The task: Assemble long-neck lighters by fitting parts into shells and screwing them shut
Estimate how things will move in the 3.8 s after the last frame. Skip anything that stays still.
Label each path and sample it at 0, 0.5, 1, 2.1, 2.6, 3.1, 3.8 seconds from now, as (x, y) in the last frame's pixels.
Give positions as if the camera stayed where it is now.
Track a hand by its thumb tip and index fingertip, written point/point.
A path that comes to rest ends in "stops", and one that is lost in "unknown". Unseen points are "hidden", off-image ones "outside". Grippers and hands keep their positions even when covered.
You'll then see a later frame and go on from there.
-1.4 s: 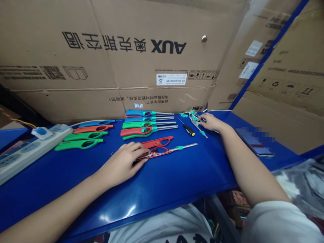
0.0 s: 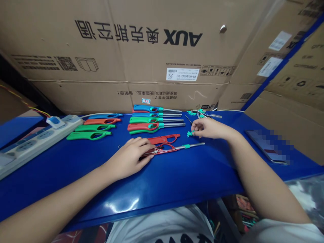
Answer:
small teal plastic lighter part: (190, 134) (186, 134) (168, 146) (161, 150) stops
open red lighter shell with metal neck: (166, 150) (166, 150) (165, 150) (160, 154) stops
left hand: (153, 154)/(157, 150) (154, 154)/(159, 148) (154, 155)/(158, 150) (154, 158)/(157, 152) (154, 158)/(158, 151) (154, 158)/(160, 152) (155, 159)/(158, 157)
right hand: (193, 135)/(194, 133) (190, 135)/(192, 137) (175, 145)/(174, 148) (167, 151)/(169, 153) (168, 151)/(168, 154) (168, 151)/(169, 153) (165, 153)/(164, 147)

